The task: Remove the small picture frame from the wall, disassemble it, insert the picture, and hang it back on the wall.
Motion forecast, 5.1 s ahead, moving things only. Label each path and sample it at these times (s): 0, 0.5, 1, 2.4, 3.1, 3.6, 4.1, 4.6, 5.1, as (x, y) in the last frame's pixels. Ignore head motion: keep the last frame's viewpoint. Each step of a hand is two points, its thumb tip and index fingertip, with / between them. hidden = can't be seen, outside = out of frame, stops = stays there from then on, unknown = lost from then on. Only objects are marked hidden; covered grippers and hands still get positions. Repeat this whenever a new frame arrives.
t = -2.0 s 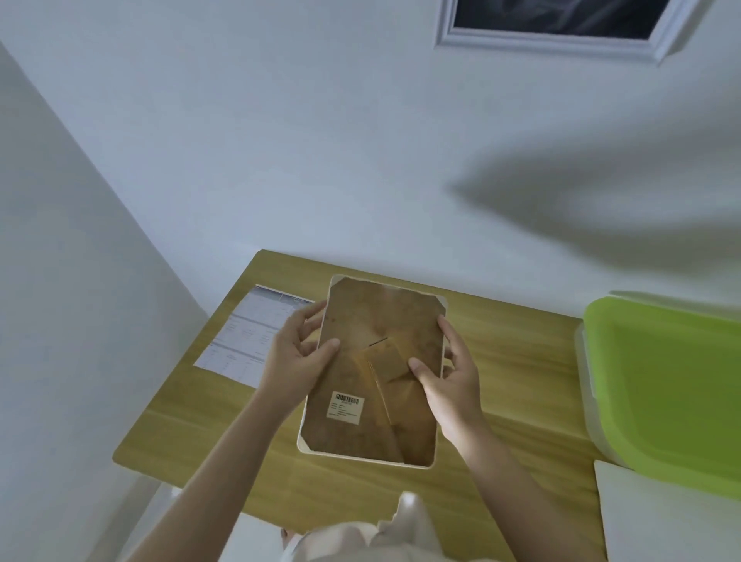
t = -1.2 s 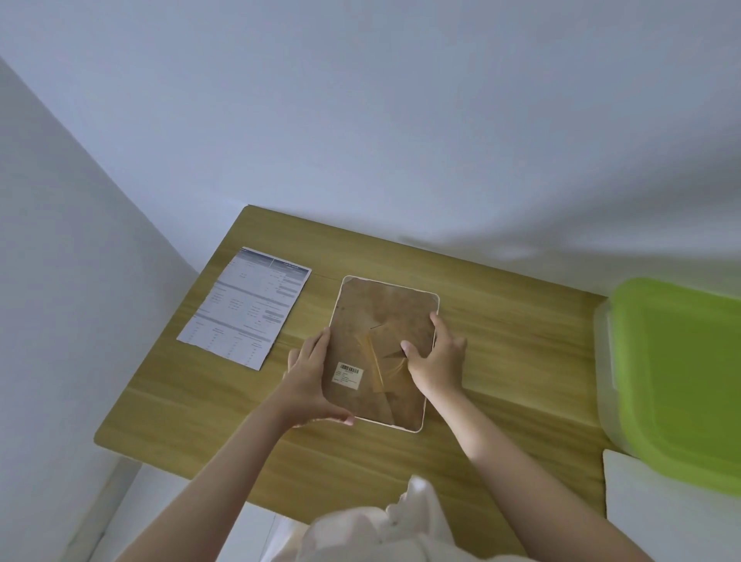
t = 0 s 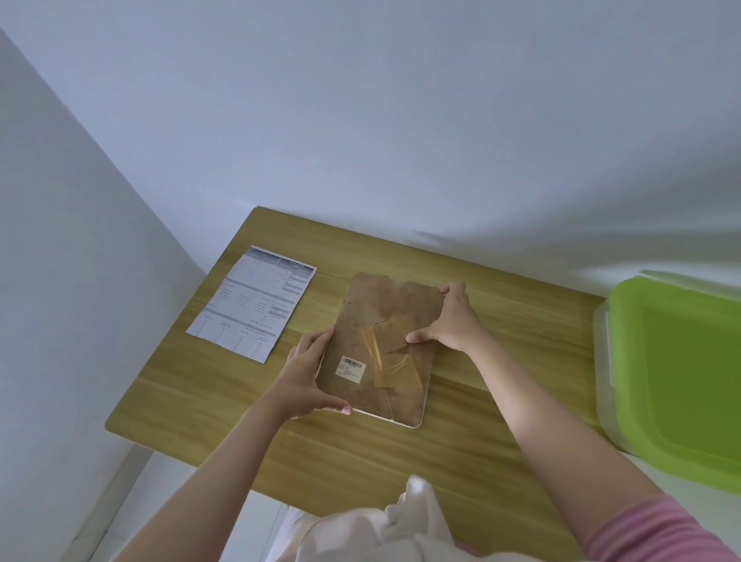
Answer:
small white picture frame: (380, 351) (382, 351) (360, 330) (360, 330) (360, 330) (360, 330) (335, 318) stops
brown backing board: (382, 348) (385, 345) (384, 344) (480, 348) stops
left hand: (357, 415)/(333, 322) (358, 415)/(337, 321) (356, 413)/(334, 325) (440, 393)/(429, 333) (404, 355)/(392, 321) (314, 367)/(304, 316) stops
right hand: (403, 336)/(439, 293) (402, 338)/(440, 288) (421, 363)/(441, 323) (505, 392)/(530, 369) (468, 356)/(486, 332) (381, 315)/(402, 287) (374, 328)/(402, 288) (372, 326)/(407, 281) (375, 324)/(402, 290)

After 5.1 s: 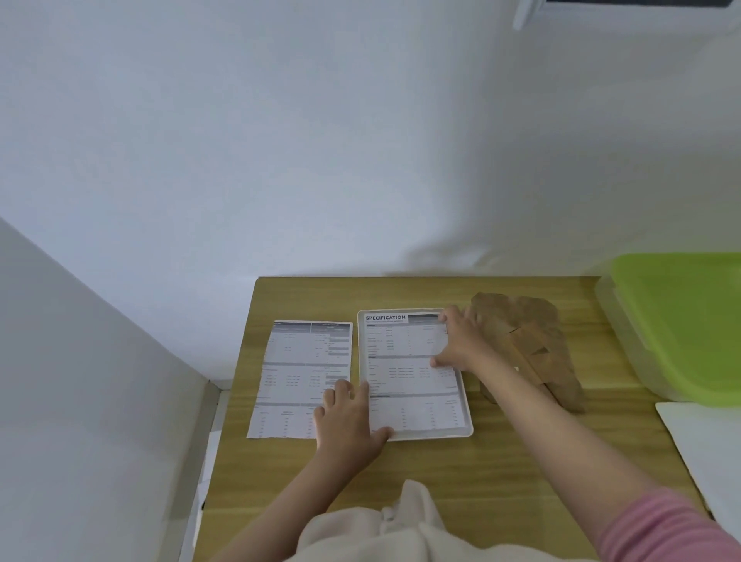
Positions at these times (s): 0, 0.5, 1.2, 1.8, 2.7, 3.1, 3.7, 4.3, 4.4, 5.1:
sheet headed SPECIFICATION: (412, 372) (412, 371) (411, 368) (418, 364) (724, 508) outside (729, 477) (707, 443) stops
left hand: (394, 421)/(364, 375) (394, 421)/(365, 376) (394, 420)/(365, 375) (386, 413)/(372, 378) (697, 559)/(689, 520) outside/(725, 498) (730, 522)/(715, 490) (471, 430)/(460, 412) (417, 421)/(407, 403) (298, 422)/(259, 404)
right hand: (429, 361)/(441, 321) (428, 362)/(441, 309) (434, 336)/(442, 309) (450, 329)/(460, 290) outside outside outside (535, 391)/(533, 380) (484, 383)/(484, 371) (329, 352)/(342, 326)

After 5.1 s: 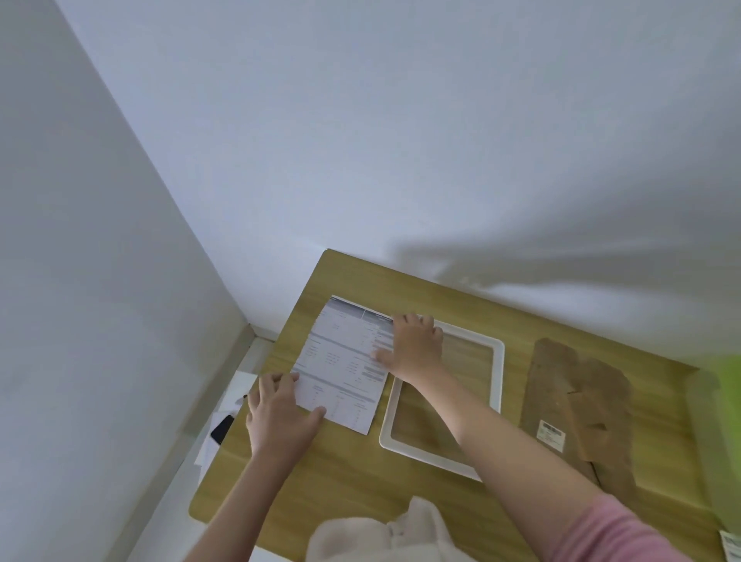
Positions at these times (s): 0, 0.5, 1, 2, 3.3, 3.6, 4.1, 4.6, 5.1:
brown backing board: (579, 417) (579, 417) (579, 417) (579, 417) (579, 417) (578, 418) (580, 421) (477, 405) (449, 395)
car picture with printed tables on the back: (344, 363) (343, 362) (360, 343) (438, 394) (409, 378) (409, 378) (409, 378) (409, 378) hidden
left hand: (324, 403)/(293, 371) (304, 391)/(305, 368) (323, 385)/(315, 351) (402, 432)/(401, 392) (549, 445)/(530, 414) (562, 452)/(532, 415) (543, 452)/(527, 404) (436, 445)/(432, 401) (407, 427)/(403, 389)
right hand: (373, 346)/(393, 324) (365, 350)/(391, 320) (407, 327)/(420, 304) (479, 383)/(485, 371) (619, 453)/(640, 441) (609, 445)/(629, 437) (610, 446)/(633, 436) (509, 424)/(534, 410) (480, 412)/(506, 402)

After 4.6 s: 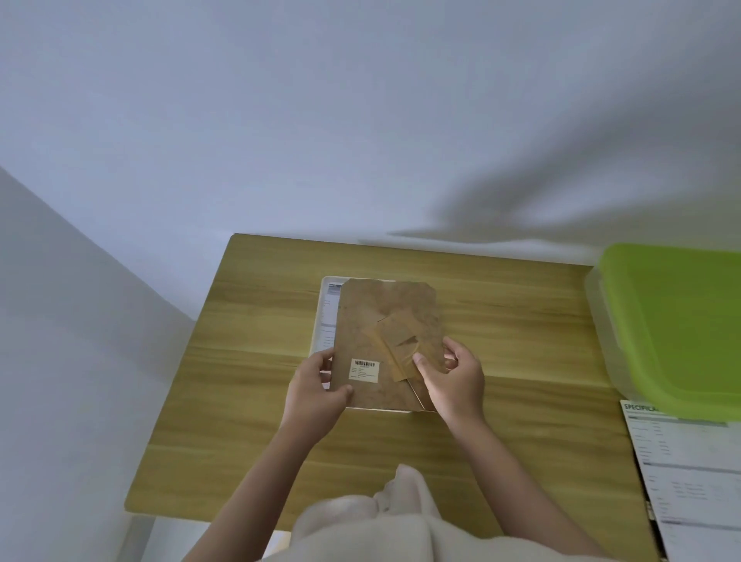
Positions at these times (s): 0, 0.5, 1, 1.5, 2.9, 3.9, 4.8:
small white picture frame: (361, 341) (361, 341) (361, 341) (362, 342) (360, 337) (361, 306) (343, 285)
brown backing board: (388, 344) (362, 342) (362, 343) (363, 342) (361, 339) (367, 306) hidden
car picture with printed tables on the back: (328, 324) hidden hidden hidden hidden hidden (349, 284)
left hand: (348, 388)/(341, 350) (321, 379)/(316, 346) (313, 372)/(314, 351) (310, 374)/(311, 354) (339, 336)/(328, 279) (325, 298)/(333, 250) (366, 282)/(358, 239)
right hand: (418, 354)/(444, 337) (391, 350)/(419, 336) (392, 356)/(412, 339) (390, 366)/(411, 342) (363, 333)/(391, 281) (393, 300)/(427, 249) (420, 252)/(434, 203)

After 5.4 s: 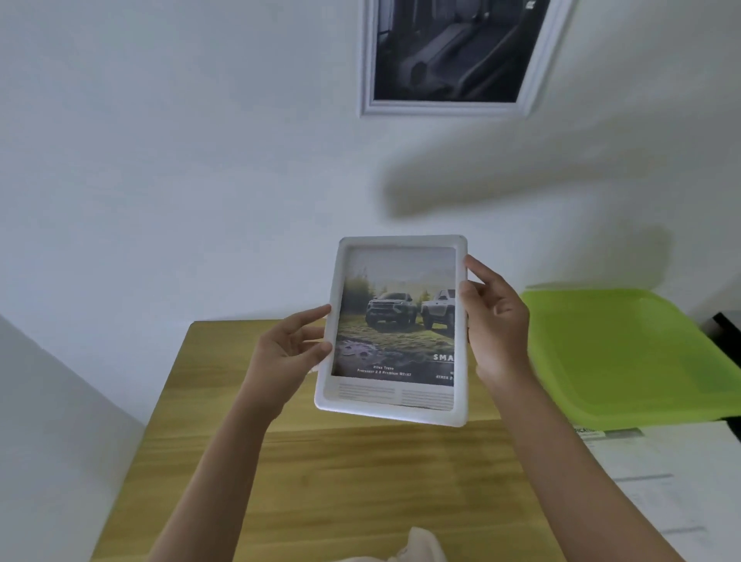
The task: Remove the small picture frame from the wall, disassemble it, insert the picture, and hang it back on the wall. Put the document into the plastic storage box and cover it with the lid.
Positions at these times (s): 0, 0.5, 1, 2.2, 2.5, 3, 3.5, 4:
small white picture frame: (396, 328) (587, 227) outside outside outside outside hidden hidden
car picture with printed tables on the back: (396, 328) (587, 227) outside outside outside outside hidden hidden
green plastic lid: (625, 353) (625, 353) (625, 353) (625, 353) (625, 353) (625, 353) (582, 359) (579, 360)
left hand: (332, 349)/(331, 308) (475, 266)/(468, 223) (715, 44)/outside outside outside (675, 82)/outside (601, 357)/(560, 321) (585, 408)/(546, 356)
right hand: (464, 282)/(466, 258) (626, 279)/(641, 234) outside outside outside outside (699, 352)/(726, 335) (699, 376)/(730, 365)

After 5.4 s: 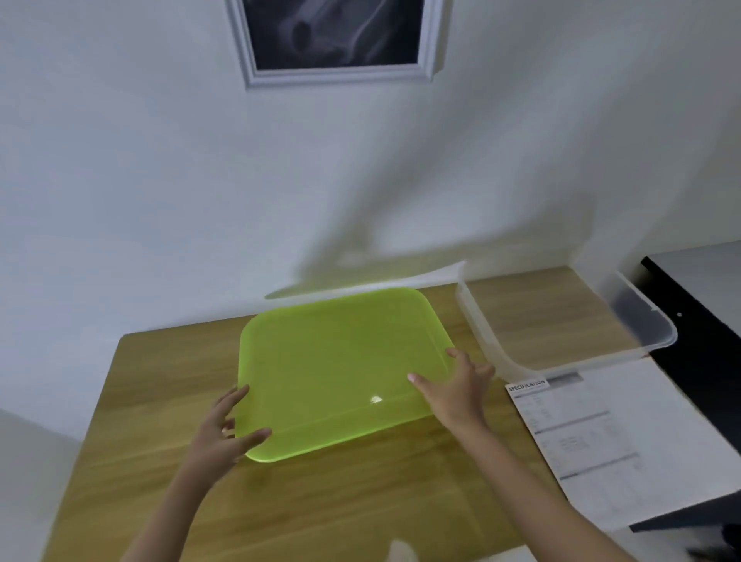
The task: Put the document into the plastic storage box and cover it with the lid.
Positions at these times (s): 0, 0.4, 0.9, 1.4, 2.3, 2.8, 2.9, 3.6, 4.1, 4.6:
sheet headed SPECIFICATION: (577, 442) (577, 442) (577, 442) (580, 446) (644, 469) (643, 379) (616, 356) (529, 312) (535, 314) (535, 314)
green plastic lid: (345, 371) (322, 387) (315, 385) stops
large white paper document: (631, 440) (631, 440) (631, 440) (620, 438) (682, 461) (686, 369) (656, 346) (567, 310) (572, 314) (572, 314)
left hand: (269, 434)/(252, 389) (256, 456)/(234, 401) (320, 446)/(298, 415) (572, 482)/(537, 432) (638, 508)/(606, 453) (631, 426)/(618, 374) (600, 397)/(587, 349) (509, 322)/(495, 292) (528, 318)/(506, 293) (443, 360)/(421, 338)
right hand: (410, 377)/(446, 351) (392, 409)/(422, 383) (497, 461)/(502, 440) (645, 503)/(657, 476) (709, 527)/outside (705, 433)/outside (674, 402)/outside (557, 341)/(606, 328) (574, 332)/(608, 320) (518, 336)/(518, 314)

